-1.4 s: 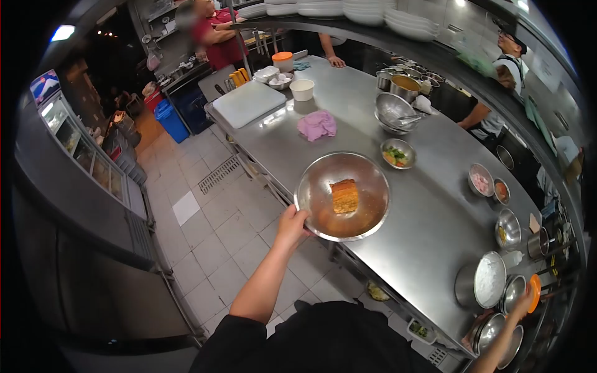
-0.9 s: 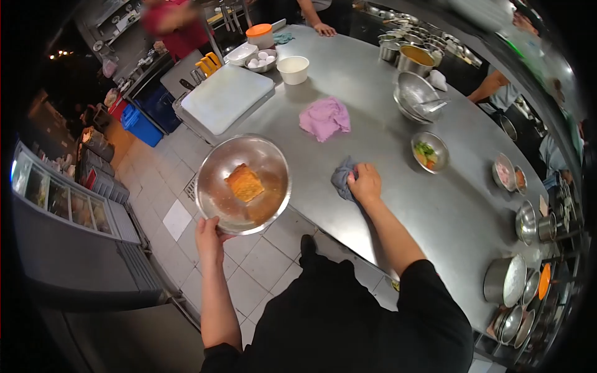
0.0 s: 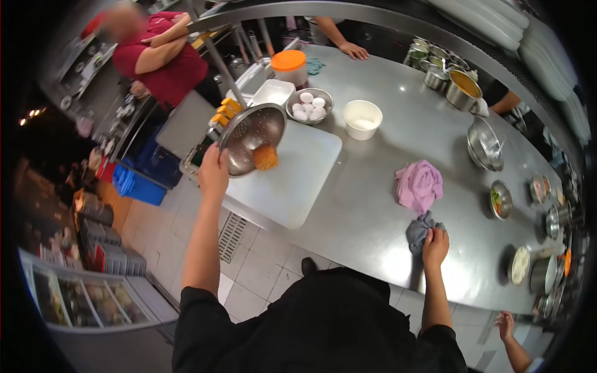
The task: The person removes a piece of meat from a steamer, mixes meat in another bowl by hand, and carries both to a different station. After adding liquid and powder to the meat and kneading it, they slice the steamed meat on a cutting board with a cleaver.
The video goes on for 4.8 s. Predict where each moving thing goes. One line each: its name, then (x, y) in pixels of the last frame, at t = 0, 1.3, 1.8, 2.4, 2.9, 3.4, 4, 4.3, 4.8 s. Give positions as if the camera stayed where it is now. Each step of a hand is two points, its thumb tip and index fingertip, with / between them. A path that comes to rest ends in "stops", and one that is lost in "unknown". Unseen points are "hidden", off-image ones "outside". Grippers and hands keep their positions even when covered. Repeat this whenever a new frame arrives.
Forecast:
large steel mixing bowl: (252, 138) (509, 291) hidden (560, 212) (557, 220) stops
steel bowl of rice: (519, 266) (519, 266) (519, 266) (516, 264) (487, 191) (411, 106) (409, 94) stops
left hand: (225, 149)/(220, 153) (475, 272)/(473, 272) (506, 269)/(503, 268) (513, 267)/(511, 271) (489, 207)/(485, 209) (412, 115)/(409, 115) (332, 279)/(330, 276) (269, 287)/(272, 286) (227, 240)/(231, 241)
right hand: (430, 228)/(434, 227) (510, 320)/(507, 320) unknown

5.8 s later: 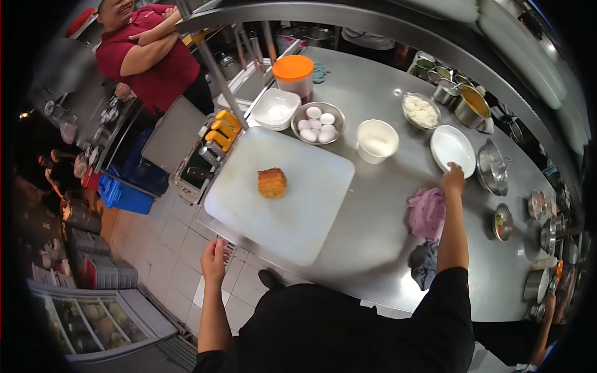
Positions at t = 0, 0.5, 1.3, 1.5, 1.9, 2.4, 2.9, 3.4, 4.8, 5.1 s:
left hand: (219, 239)/(224, 240) (224, 204)/(230, 211) (327, 311)/(320, 315) (333, 308)/(326, 308) (335, 286)/(335, 280) (307, 296)/(305, 294) (339, 265)/(342, 255) (371, 209)/(375, 201) (215, 255)/(217, 262) (174, 194)/(181, 199)
right hand: (448, 166)/(450, 166) (325, 237)/(328, 232) (367, 311)/(367, 309) (375, 306)/(375, 304) (345, 291)/(344, 289) (333, 308)/(333, 305) (326, 313)/(326, 312) (332, 308)/(332, 307) (308, 315)/(304, 310) (291, 289)/(290, 288)

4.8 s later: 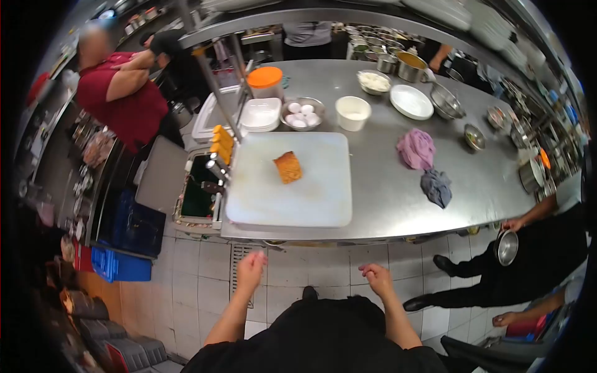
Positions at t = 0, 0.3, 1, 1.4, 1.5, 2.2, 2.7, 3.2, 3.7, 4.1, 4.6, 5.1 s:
steel cleaver: (215, 168) (215, 168) (215, 168) (215, 168) (215, 168) (215, 168) (217, 131) (207, 153) (297, 156) (317, 168) stops
dark-handled knife: (212, 187) (212, 187) (212, 187) (212, 187) (212, 187) (212, 187) (212, 187) (213, 186) (213, 184) (221, 153) stops
left hand: (261, 251)/(264, 259) (201, 203)/(209, 207) (224, 158)/(218, 156) (215, 143)/(215, 145) (220, 143)/(220, 134) (209, 154)/(219, 146) (216, 129)/(216, 123) (197, 176)/(201, 166) (220, 184)/(218, 172) (223, 156)/(217, 156) (265, 119)/(262, 121) (274, 146)/(272, 145)
right hand: (369, 271)/(363, 268) (351, 236)/(349, 238) (332, 193)/(329, 195) (332, 190)/(331, 190) (332, 190)/(331, 189) (335, 189)/(333, 190) (298, 178)/(297, 179) (212, 159)/(214, 156) (290, 197)/(296, 170) (307, 203)/(310, 185) (315, 175)/(322, 166) (353, 117)/(359, 114)

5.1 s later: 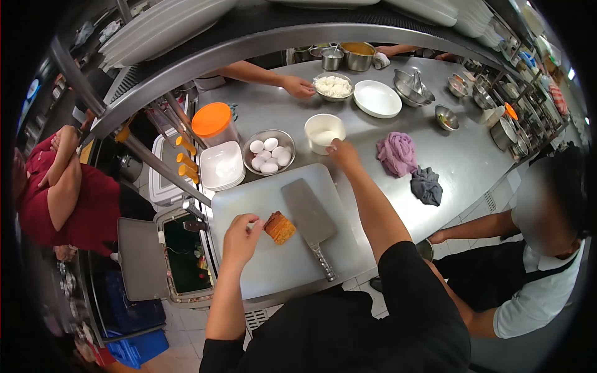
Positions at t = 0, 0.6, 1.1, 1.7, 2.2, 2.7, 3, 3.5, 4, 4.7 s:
golden pork belly: (279, 228) (282, 228) (261, 232) (264, 236) (262, 240) (261, 243) (261, 238) (258, 240) (261, 238) (256, 244)
steel cleaver: (311, 219) (311, 219) (302, 215) (279, 233) (267, 236) (268, 238) (261, 224) (272, 235) (263, 225) (265, 240)
white round tub: (325, 133) (372, 184) stops
left hand: (261, 221)/(256, 218) (282, 229)/(277, 216) (253, 245)/(247, 244) (249, 240)/(245, 230) (248, 242)/(246, 231) (249, 242)/(246, 232) (249, 241)/(246, 232) (271, 204)/(265, 184) (249, 241)/(244, 234) (246, 243)/(241, 236)
right hand: (329, 144)/(334, 138) (338, 241)/(344, 226) (316, 260)/(314, 236) (294, 264)/(306, 257) (276, 258)/(288, 248) (276, 257)/(288, 254) (276, 251)/(283, 247) (277, 251)/(282, 246) (280, 252)/(286, 245) (277, 264)/(288, 256)

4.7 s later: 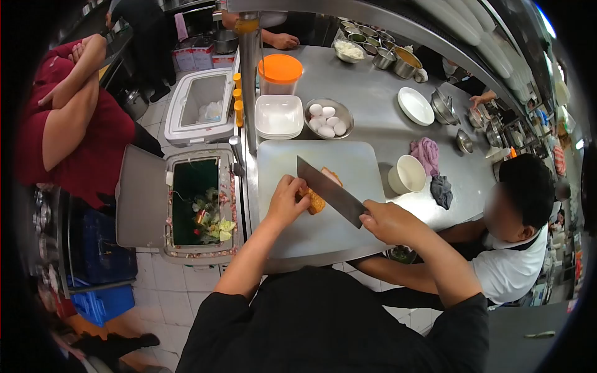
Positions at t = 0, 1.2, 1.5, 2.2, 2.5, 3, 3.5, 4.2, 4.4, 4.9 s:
golden pork belly: (314, 198) (315, 196) (315, 196) (315, 196) (319, 196) (333, 184) (326, 194) stops
steel cleaver: (333, 194) (316, 197) (317, 201) (308, 190) (358, 181) (367, 190) (368, 190) (349, 194) (332, 178) (341, 192)
left hand: (307, 195)/(303, 186) (314, 159)/(311, 141) (330, 158)/(327, 134) (287, 206)/(277, 183) (309, 196)/(316, 173) (341, 187)/(335, 168) (329, 194)/(323, 177) (324, 191)/(318, 183) stops
right hand: (363, 214)/(368, 209) (323, 212)/(328, 211) (322, 213)/(327, 210) (331, 218)/(334, 215) (370, 212)/(373, 213) (376, 221)/(381, 215) (378, 220)/(383, 216) (373, 217)/(382, 214) (355, 198)/(360, 195) (364, 213)/(369, 211)

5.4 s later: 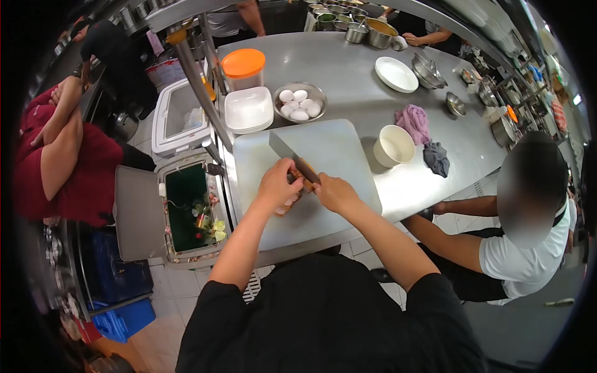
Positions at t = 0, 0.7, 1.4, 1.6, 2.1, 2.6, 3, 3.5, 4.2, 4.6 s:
golden pork belly: (302, 180) (324, 169) (351, 177) (353, 176) (353, 175) (354, 179) (355, 177) (359, 163) stops
steel cleaver: (296, 159) (368, 174) (347, 171) (339, 164) (337, 167) (358, 167) (353, 152) (383, 155) (362, 168) (340, 167)
left hand: (301, 178)/(292, 167) (331, 175)/(318, 161) (341, 190)/(339, 179) (342, 192)/(340, 180) (339, 187)/(339, 183) (346, 177)/(347, 173) (343, 186)/(346, 173) (325, 163)/(323, 143) (325, 185)/(320, 164) (329, 193)/(318, 177)
right hand: (318, 183)/(324, 181) (383, 199)/(387, 199) (372, 195)/(375, 189) (363, 184)/(365, 179) (360, 188)/(364, 185) (383, 186)/(386, 183) (375, 175)/(377, 172) (399, 190)/(398, 188) (382, 194)/(386, 202) (367, 190)/(373, 191)

